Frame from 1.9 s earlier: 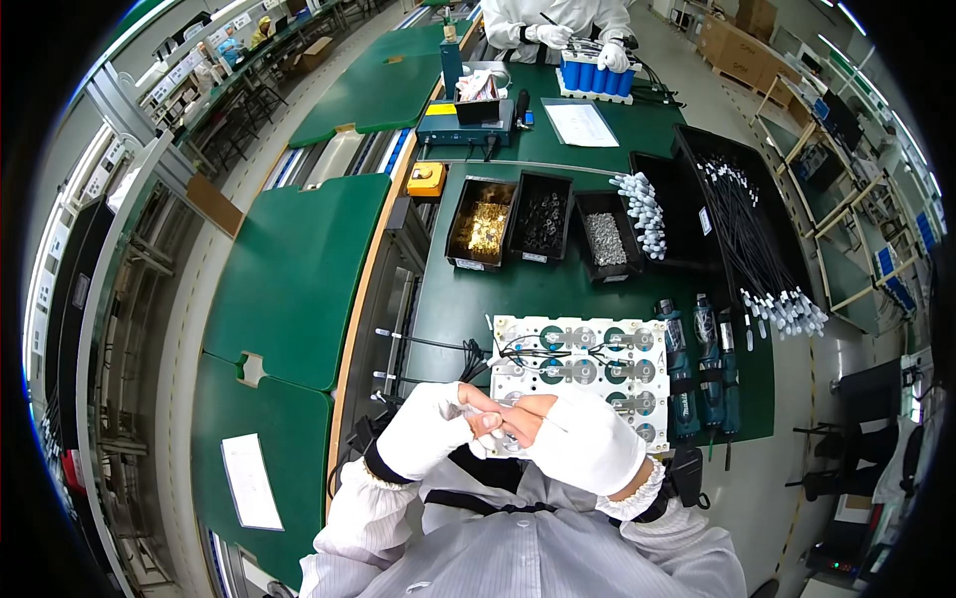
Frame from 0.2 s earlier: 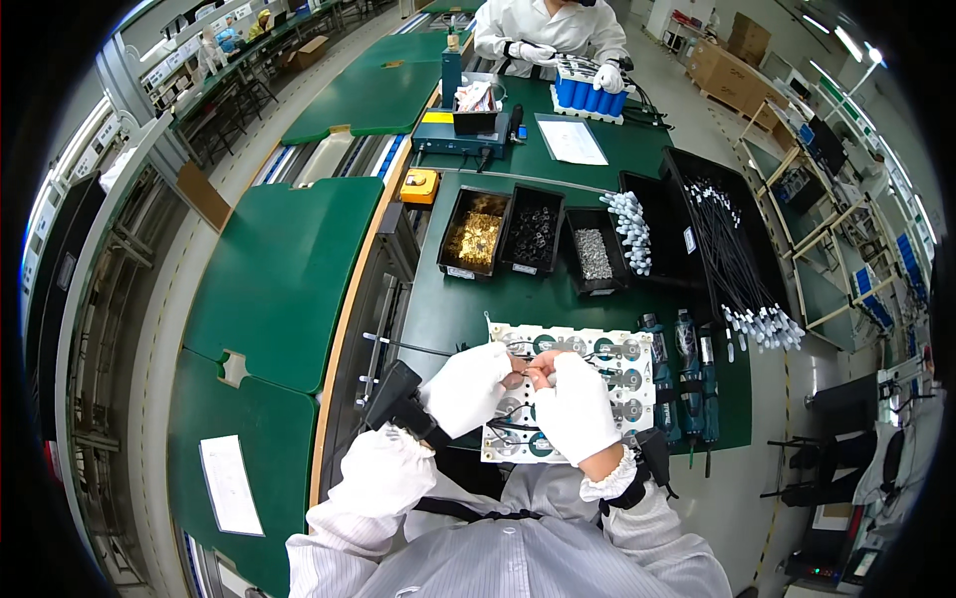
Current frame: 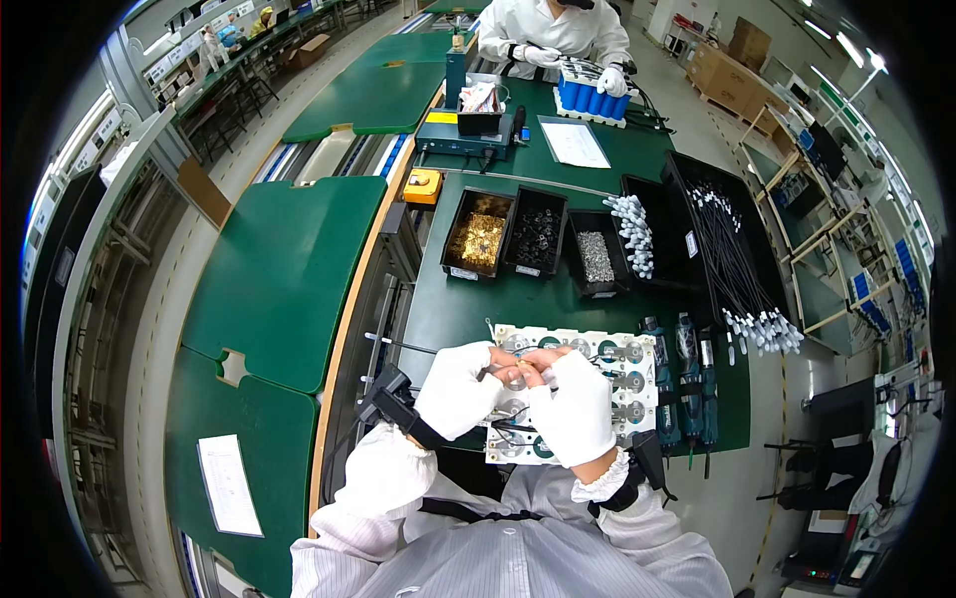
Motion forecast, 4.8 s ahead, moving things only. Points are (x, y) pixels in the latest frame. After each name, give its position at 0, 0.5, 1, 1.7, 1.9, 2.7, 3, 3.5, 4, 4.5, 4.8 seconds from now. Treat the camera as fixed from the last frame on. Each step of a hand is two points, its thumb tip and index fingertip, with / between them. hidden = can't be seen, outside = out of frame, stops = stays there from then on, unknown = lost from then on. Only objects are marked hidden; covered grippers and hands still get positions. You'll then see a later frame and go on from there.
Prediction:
black wire harness with white connectors: hidden hidden hidden hidden hidden (421, 376) (417, 357) (477, 358) (483, 350) (478, 359) (477, 363)
left hand: (513, 374)/(516, 370) (515, 375)/(512, 366) (477, 374)/(479, 370) (493, 377)/(488, 368) (511, 374)/(509, 367) (506, 369)/(511, 352) (463, 382)/(478, 361) (469, 352)/(469, 350) (480, 346)/(477, 341) (473, 328)/(474, 319) (476, 322)/(482, 320)
right hand: (527, 373)/(530, 362) (521, 375)/(522, 363) (513, 388)/(510, 378) (525, 381)/(521, 375) (524, 372)/(528, 365) (531, 339)/(542, 337) (496, 348)/(505, 344) (495, 354)/(503, 344) (497, 353)/(501, 341) (495, 333)/(494, 320) (498, 332)/(499, 318)

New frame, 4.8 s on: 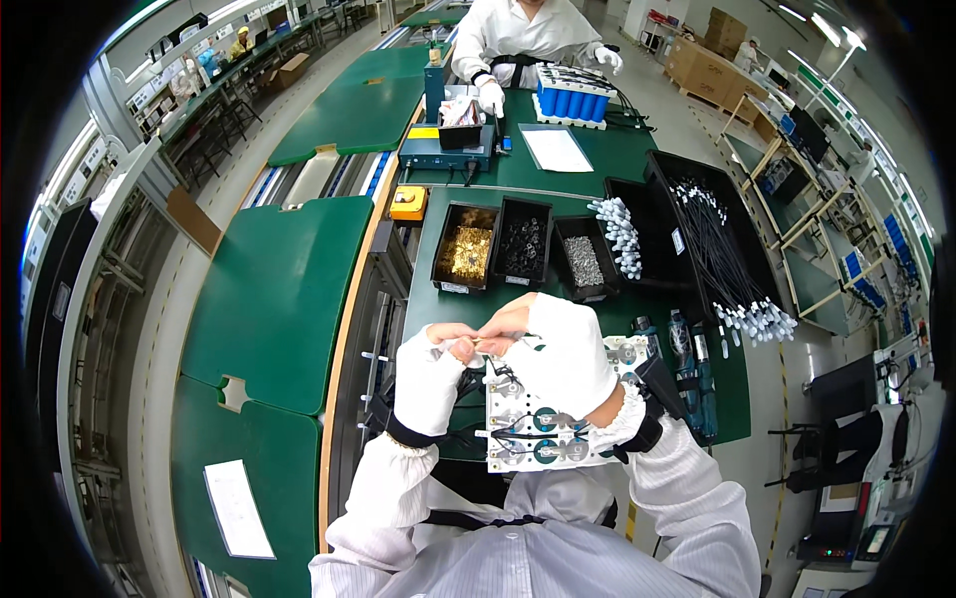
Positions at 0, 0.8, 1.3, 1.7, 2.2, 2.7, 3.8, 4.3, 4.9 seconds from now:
teal and black electric screwdriver: (705, 381) (705, 381) (705, 381) (705, 381) (705, 381) hidden (841, 380) (577, 234) (520, 261)
black wire harness with white connectors: (472, 377) (464, 358) (460, 361) (474, 384) (419, 380) (436, 372) (439, 369) (434, 371) (417, 380)
left hand: (468, 336)/(474, 333) (495, 348)/(487, 344) (495, 350)/(487, 346) (473, 392)/(476, 379) (472, 382)/(481, 362) (488, 398)/(497, 364) (500, 410)/(504, 368) (509, 393)/(512, 354) (521, 402)/(510, 368)
right hand: (490, 345)/(490, 331) (496, 341)/(493, 331) (492, 341)/(490, 332) (503, 368)/(502, 361) (501, 366)/(505, 360) (615, 311)/(623, 337) (826, 407)/(801, 391) (594, 289)/(527, 274) (549, 328)/(501, 297)

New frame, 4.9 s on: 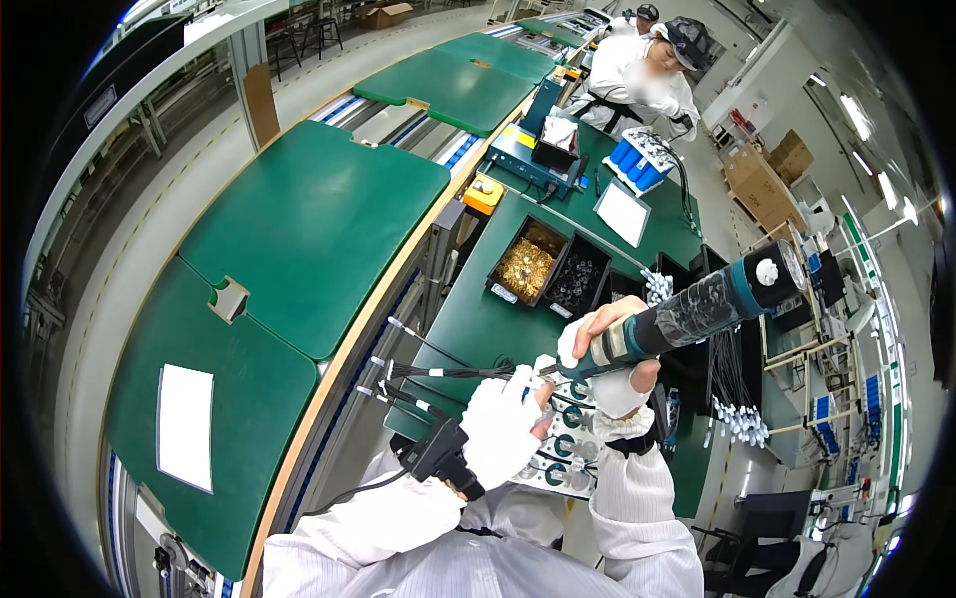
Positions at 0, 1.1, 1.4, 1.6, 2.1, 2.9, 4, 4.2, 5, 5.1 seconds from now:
teal and black electric screwdriver: (680, 317) (748, 398) (720, 437) (700, 437) (720, 490) (801, 495) hidden hidden hidden hidden
left hand: (544, 423)/(547, 389) (493, 451)/(501, 432) (487, 447)/(504, 436) (487, 448)/(500, 441) (497, 449)/(507, 441) (511, 343)/(511, 323) (572, 286)/(577, 280) (579, 277)/(576, 269) (539, 352)/(545, 348) (540, 371)/(545, 366)
right hand: (648, 372)/(594, 328) (698, 497)/(628, 399) (657, 514)/(600, 423) (617, 510)/(570, 425) (658, 550)/(600, 471) (748, 515)/(765, 484) (606, 340)/(606, 329) (601, 338)/(600, 330) (600, 322)/(601, 323) (599, 327)/(602, 330)

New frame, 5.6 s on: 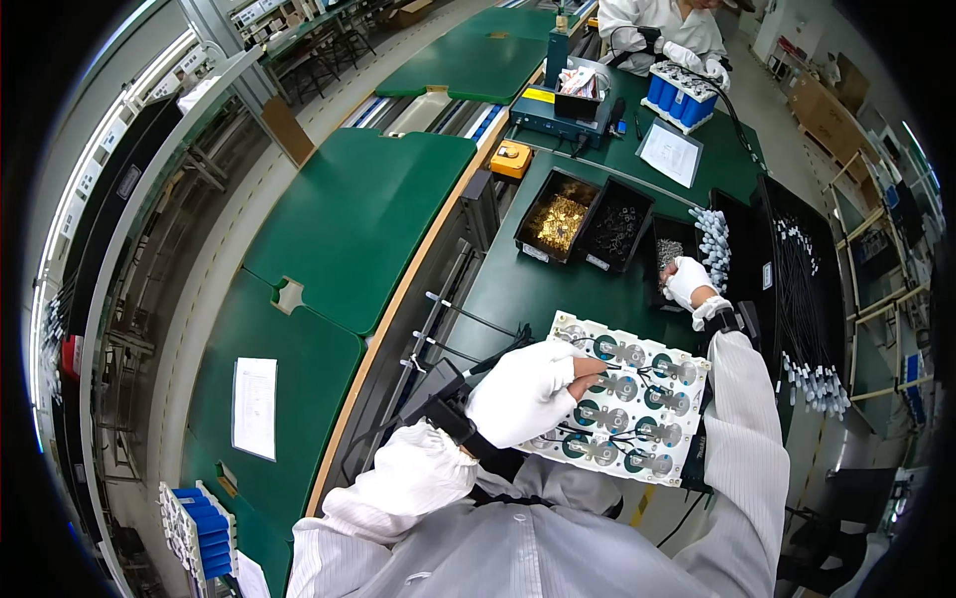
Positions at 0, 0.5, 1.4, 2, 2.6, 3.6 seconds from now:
left hand: (583, 383)/(601, 366) (583, 381)/(593, 366) (584, 401)/(589, 387) (584, 400)/(589, 380) (582, 409)/(602, 384) (532, 382)/(534, 367)
right hand: (667, 276)/(665, 279) (676, 246)/(675, 251) (609, 401)/(608, 395) (605, 397)/(610, 386) (603, 415)/(605, 405) (567, 513)/(568, 512)

